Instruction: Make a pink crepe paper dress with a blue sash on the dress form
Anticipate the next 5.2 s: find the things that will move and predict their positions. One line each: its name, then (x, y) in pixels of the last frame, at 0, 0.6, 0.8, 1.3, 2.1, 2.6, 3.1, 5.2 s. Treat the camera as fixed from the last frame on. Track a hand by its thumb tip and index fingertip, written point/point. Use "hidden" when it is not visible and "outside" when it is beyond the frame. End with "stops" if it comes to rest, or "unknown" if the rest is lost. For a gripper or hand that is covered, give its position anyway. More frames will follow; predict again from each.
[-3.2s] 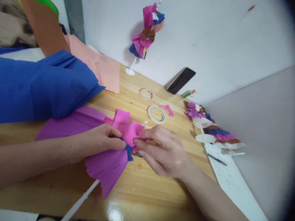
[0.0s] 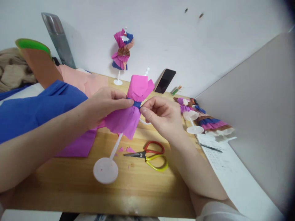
pink crepe paper dress on white dress form: (130, 114) (116, 141) (116, 143) (112, 142) stops
blue crepe paper sash: (136, 104) (125, 136) (125, 141) (121, 136) (119, 133) stops
white tape roll: (145, 121) (145, 121) (145, 121) (145, 121) (145, 114) (140, 112) (141, 114) (143, 113)
right hand: (140, 108)/(143, 114) (136, 135)/(134, 139) (132, 142)/(127, 145) (135, 139)/(133, 144) (149, 122)/(146, 122) (145, 118)/(146, 121) (145, 121)/(145, 123) (149, 123)/(146, 123)

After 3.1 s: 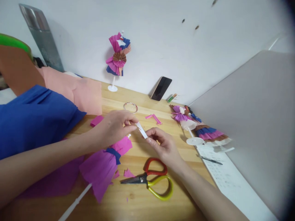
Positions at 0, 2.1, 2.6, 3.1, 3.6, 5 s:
right hand: (145, 137)/(145, 139) (151, 142)/(149, 142) (150, 145)/(151, 144) (152, 148)/(149, 147) (149, 147)/(148, 146) (147, 142)/(145, 140)

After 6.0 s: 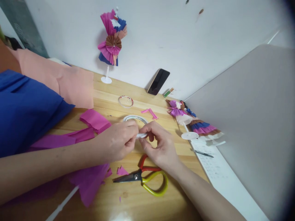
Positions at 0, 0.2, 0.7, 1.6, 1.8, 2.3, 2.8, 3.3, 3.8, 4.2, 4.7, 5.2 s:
white tape roll: (136, 125) (135, 125) (135, 122) (137, 126) (138, 128) (135, 117) (125, 104) (126, 102) (129, 97) (137, 108) (137, 107) (139, 123)
red and yellow scissors: (138, 176) (138, 176) (138, 176) (138, 176) (138, 176) (138, 176) (138, 176) (136, 174) (163, 122) (152, 118) (157, 127) (151, 140)
long white tape strip: hidden hidden hidden hidden hidden (152, 120) (138, 102) (141, 100) (146, 93) (155, 106) (138, 115) (138, 115)
left hand: (131, 136)/(129, 143) (130, 140)/(132, 148) (128, 133)/(129, 141) (125, 132)/(125, 136) (125, 133)/(125, 137) (120, 120)/(116, 121) (115, 107)/(113, 108) (116, 104)/(114, 105) (117, 102)/(116, 105) (121, 113)/(119, 115) (121, 112)/(120, 114) (121, 124)/(122, 127)
right hand: (144, 139)/(142, 137) (144, 140)/(143, 139) (143, 137)/(141, 137) (145, 136)/(136, 139) (144, 137)/(139, 142) (162, 121)/(162, 123) (160, 159)/(156, 159) (162, 171)/(151, 174) (171, 125)/(153, 125) (155, 120)/(145, 122) (154, 133)/(154, 134) (153, 131)/(147, 115)

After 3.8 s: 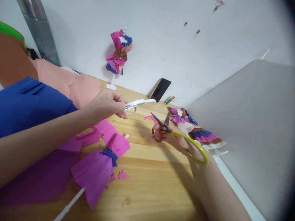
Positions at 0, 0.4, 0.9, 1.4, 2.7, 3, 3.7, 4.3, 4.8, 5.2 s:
white tape roll: (135, 104) (141, 114) (141, 114) (144, 129) (141, 114) (141, 112) (141, 115) (142, 115) (137, 111) (136, 112)
red and yellow scissors: (166, 128) (156, 125) (159, 134) (155, 146) hidden (152, 135) (149, 134) (146, 134) (145, 135) (146, 146)
long white tape strip: (150, 101) (159, 114) (142, 123) stops
left hand: (123, 109)/(122, 111) (127, 119)/(125, 120) (127, 118)/(126, 119) (127, 129)/(127, 132) (133, 117)/(129, 119) (134, 116)/(129, 118) (135, 121)/(129, 121) (133, 122)/(130, 124) (132, 119)/(126, 120) (129, 117)/(125, 119)
right hand: (174, 132)/(156, 131) (158, 126)/(148, 128) (157, 139)/(156, 141) (157, 137)/(151, 122) unknown

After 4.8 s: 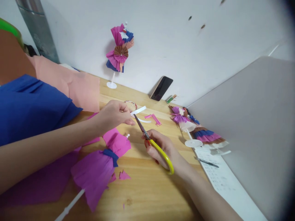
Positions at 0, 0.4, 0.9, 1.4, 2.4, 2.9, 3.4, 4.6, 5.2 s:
pink crepe paper dress on white dress form: (101, 164) (101, 164) (101, 164) (101, 164) (101, 164) (101, 164) (102, 168) (105, 173) (105, 173)
blue crepe paper sash: (112, 156) (112, 156) (112, 156) (112, 156) (112, 156) (112, 156) (114, 160) (116, 162) (117, 163)
white tape roll: (138, 110) (137, 111) (147, 139) (150, 134) (146, 134) stops
red and yellow scissors: (147, 135) (147, 146) (154, 151) stops
small white tape piece: hidden hidden hidden hidden (143, 138) (145, 150) (121, 152) (111, 155) (113, 154)
left hand: (133, 118)/(127, 120) (130, 116)/(126, 118) (134, 141)/(130, 144) (136, 137)/(132, 140) (138, 136)/(136, 140) unknown
right hand: (143, 149)/(145, 144) (160, 156)/(146, 145) (161, 132)/(153, 132) (159, 135)/(152, 133) (145, 137)/(150, 144) (149, 148)/(153, 155) (128, 150)/(133, 159) (121, 150)/(124, 159) (122, 149)/(123, 158)

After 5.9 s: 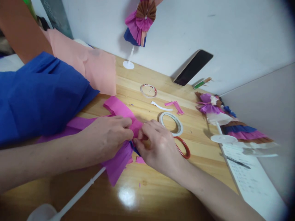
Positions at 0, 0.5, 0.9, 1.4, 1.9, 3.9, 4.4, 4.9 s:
pink crepe paper dress on white dress form: (122, 153) (122, 152) (121, 150) (122, 153) (122, 152) (121, 158) (121, 159) (119, 152)
blue crepe paper sash: (136, 149) (137, 150) (137, 150) (139, 152) (139, 152) (132, 142) (129, 140) (129, 141)
left hand: (120, 135)/(123, 145) (119, 136)/(122, 145) (118, 131)/(126, 139) (121, 136)/(125, 145) (119, 134)/(128, 144) unknown
right hand: (140, 136)/(140, 144) (139, 142)/(133, 149) (140, 143)/(131, 147) (142, 144)/(134, 151) (151, 153)/(146, 157) (132, 132)/(129, 136) (127, 138)/(125, 129) (128, 135)/(132, 134)

